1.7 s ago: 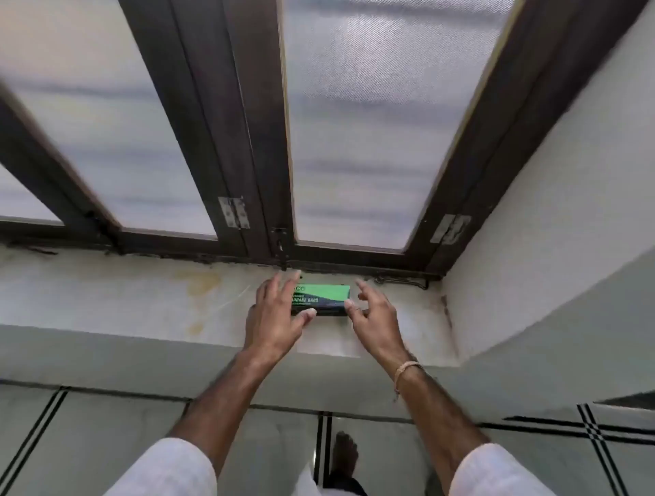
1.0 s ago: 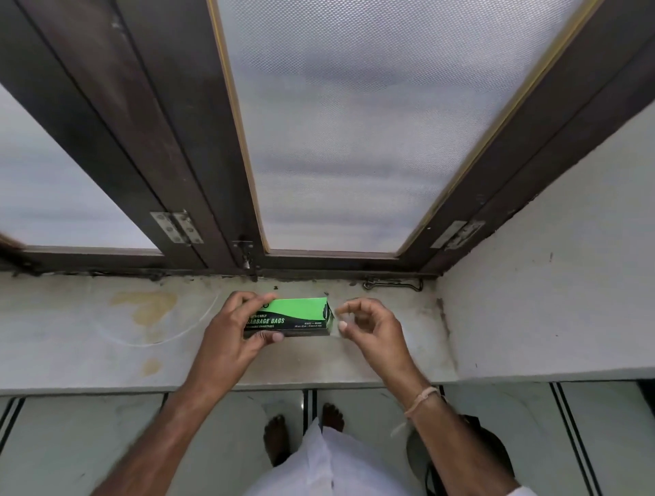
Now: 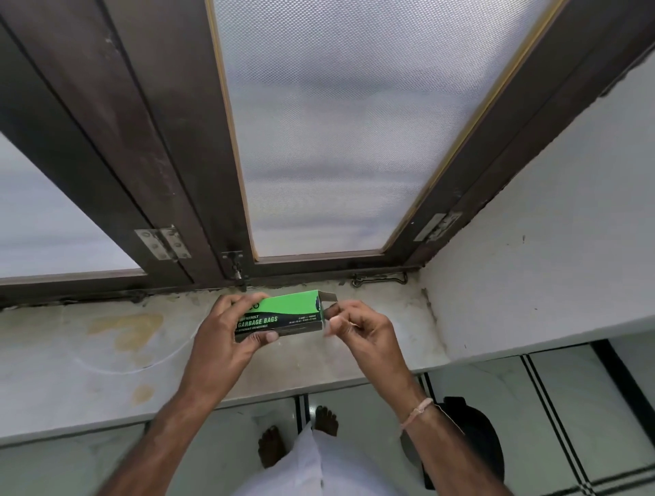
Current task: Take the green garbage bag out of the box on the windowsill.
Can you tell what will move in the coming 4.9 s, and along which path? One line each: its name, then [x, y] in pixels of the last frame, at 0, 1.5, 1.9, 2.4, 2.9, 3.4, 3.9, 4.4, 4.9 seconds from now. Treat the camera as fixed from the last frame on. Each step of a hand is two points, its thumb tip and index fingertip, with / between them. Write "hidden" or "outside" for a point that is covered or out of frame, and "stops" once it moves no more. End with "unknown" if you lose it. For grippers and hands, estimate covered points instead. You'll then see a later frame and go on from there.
roll of green garbage bags: hidden [367, 313] [335, 300] [360, 330] [359, 351] [368, 357] [347, 380] [312, 371] [305, 379]
green garbage bag: hidden hidden hidden [380, 305] [400, 343] [396, 340] [388, 354] [363, 366] [363, 366]
left hand: [278, 332]/[267, 294] [289, 340]/[278, 303] [347, 294]/[345, 291] [366, 310]/[370, 304] [359, 312]/[361, 314] [363, 305]/[377, 310] [358, 344]/[364, 338] [321, 336]/[331, 331] [308, 334]/[325, 331]
right hand: [329, 322]/[328, 330] [395, 319]/[386, 310] [355, 318]/[359, 316] [368, 318]/[363, 314] [414, 296]/[387, 294] [392, 294]/[376, 301] [389, 304]/[383, 315] [355, 340]/[358, 341] [356, 336]/[356, 339]

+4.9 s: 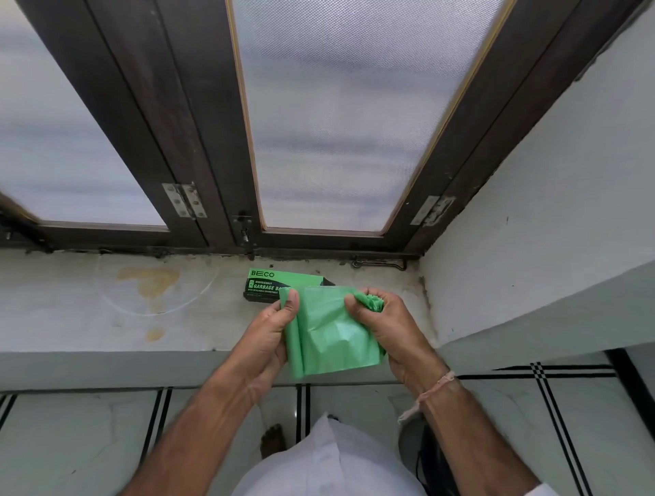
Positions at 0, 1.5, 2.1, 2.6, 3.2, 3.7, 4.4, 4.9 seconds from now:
roll of green garbage bags: [293, 332] [304, 328] [308, 334] [313, 332] [317, 331] [321, 332] [311, 322] [302, 310]
green garbage bag: [346, 328] [351, 329] [354, 333] [357, 330] stops
left hand: [299, 292]/[317, 295] [300, 291]/[329, 297] [330, 294]/[335, 299] [333, 293]/[337, 298] [336, 290]/[337, 298] [346, 298]/[344, 304] [329, 290]/[322, 294] [327, 281]/[317, 283]

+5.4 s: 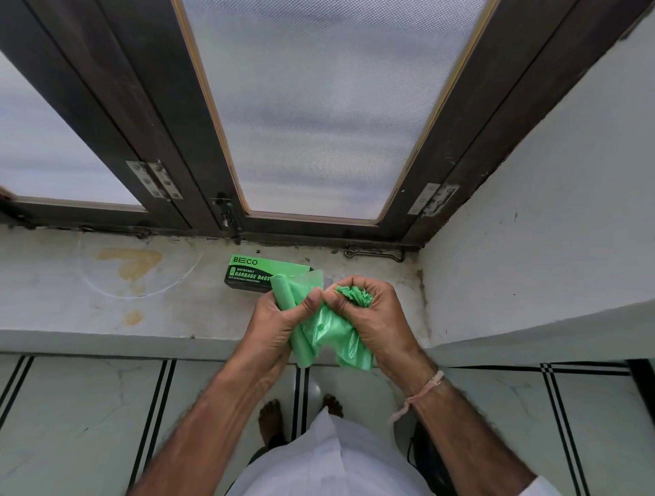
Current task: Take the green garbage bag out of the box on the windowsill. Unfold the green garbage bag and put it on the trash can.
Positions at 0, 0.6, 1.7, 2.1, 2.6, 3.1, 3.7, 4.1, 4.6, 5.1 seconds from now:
green and black garbage bag box: [268, 275] [268, 275] [268, 275] [268, 275] [268, 275] [268, 275] [268, 275] [268, 275] [268, 278] [285, 282]
roll of green garbage bags: [293, 320] [292, 319] [292, 318] [274, 307] [264, 308] [294, 301] [316, 299] [323, 302] [341, 294] [340, 280]
green garbage bag: [345, 327] [340, 332] [349, 328] [356, 330] [373, 326] [350, 360] [362, 361] [365, 350] [380, 340] [371, 324]
left hand: [319, 291]/[322, 290] [316, 288]/[312, 285] [322, 299]/[315, 286] [300, 284]/[294, 283] [293, 287]/[286, 282] [311, 273]/[315, 276] [308, 283]/[305, 287] [331, 302]/[323, 294] [281, 299]/[266, 252] [291, 304]/[287, 263]
right hand: [326, 295]/[327, 297] [323, 298]/[326, 299] [326, 304]/[329, 303] [341, 301]/[343, 303] [361, 296]/[355, 284] [295, 332]/[308, 312] [338, 309]/[333, 302] [351, 296]/[343, 298] [363, 297]/[364, 288] [348, 283]/[350, 270]

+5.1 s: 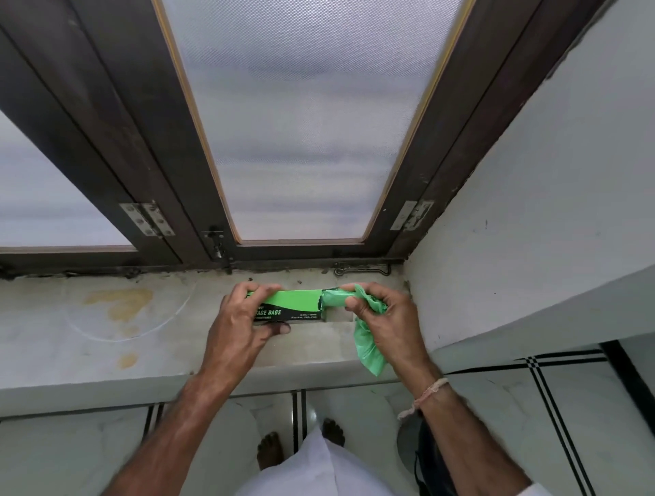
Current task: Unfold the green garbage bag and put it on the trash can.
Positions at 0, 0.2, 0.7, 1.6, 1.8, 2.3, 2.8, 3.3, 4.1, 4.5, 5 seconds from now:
green garbage bag: [369, 336] [351, 349] [357, 342] [351, 348] [350, 346] [347, 353] [366, 354] [369, 400] outside outside outside
left hand: [290, 327]/[281, 287] [296, 327]/[288, 286] [293, 327]/[281, 287] [292, 326]/[280, 286] [292, 326]/[279, 286] [299, 323]/[285, 285] [371, 329]/[341, 305] [317, 361]/[316, 361] outside outside outside
right hand: [344, 300]/[344, 287] [330, 307]/[325, 297] [337, 304]/[352, 269] [339, 306]/[342, 289] [338, 305]/[341, 288] [336, 311]/[337, 299] [376, 296]/[349, 316] [392, 378]/[390, 372] outside outside outside

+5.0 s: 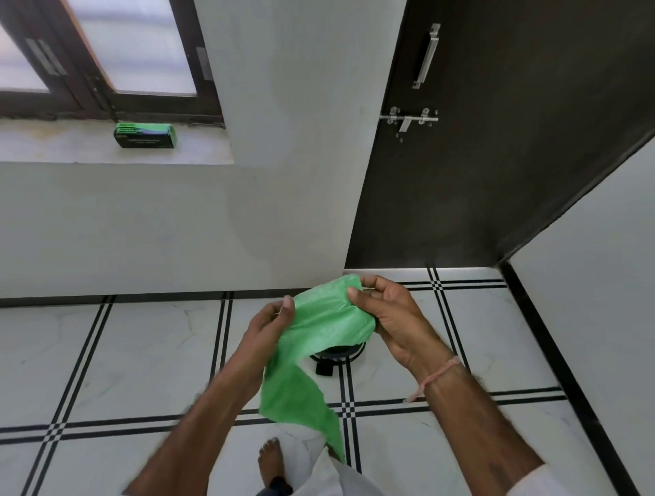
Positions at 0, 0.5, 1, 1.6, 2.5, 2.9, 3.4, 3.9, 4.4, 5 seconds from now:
green garbage bag: [307, 345] [348, 346] [305, 333] [325, 344] [316, 333] [313, 325] [311, 319] [329, 293] [345, 291] [324, 287]
left hand: [291, 297]/[305, 306] [325, 315]/[311, 315] [325, 311]/[331, 308] [300, 296]/[292, 289] [306, 283]/[316, 301] [305, 293]/[308, 305] [306, 283]/[312, 292] [303, 305]/[293, 303] [354, 318]/[333, 317] [348, 280]/[335, 291]
right hand: [347, 293]/[345, 284] [336, 291]/[332, 287] [336, 289]/[328, 290] [328, 291]/[321, 286] [331, 283]/[311, 295] [329, 289]/[330, 284] [327, 293]/[333, 293] [375, 263]/[369, 257] [371, 237]/[363, 237] [349, 252]/[342, 272]

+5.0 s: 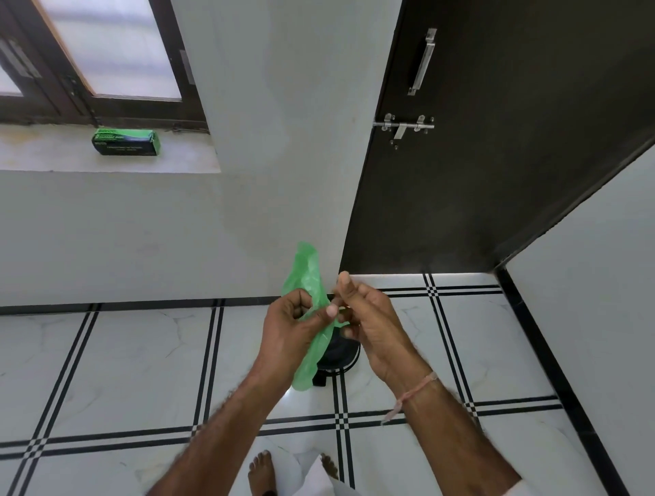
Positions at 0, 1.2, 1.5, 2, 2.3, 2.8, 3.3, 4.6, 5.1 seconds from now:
green garbage bag: [310, 314] [308, 342] [305, 344] [297, 349] [291, 332] [292, 222] [263, 322] [328, 319] [321, 320]
left hand: [336, 307]/[322, 317] [261, 283]/[283, 302] [243, 288]/[264, 301] [230, 318]/[247, 324] [195, 294]/[238, 308] [253, 221]/[265, 250] [207, 276]/[238, 291] [293, 290]/[311, 300] [297, 305]/[309, 311]
right hand: [337, 277]/[330, 297] [348, 308]/[351, 297] [356, 308]/[356, 307] [372, 302]/[362, 301] [364, 293]/[354, 303] [288, 252]/[303, 238] [317, 286]/[305, 298] [371, 310]/[362, 310] [352, 317]/[345, 319]

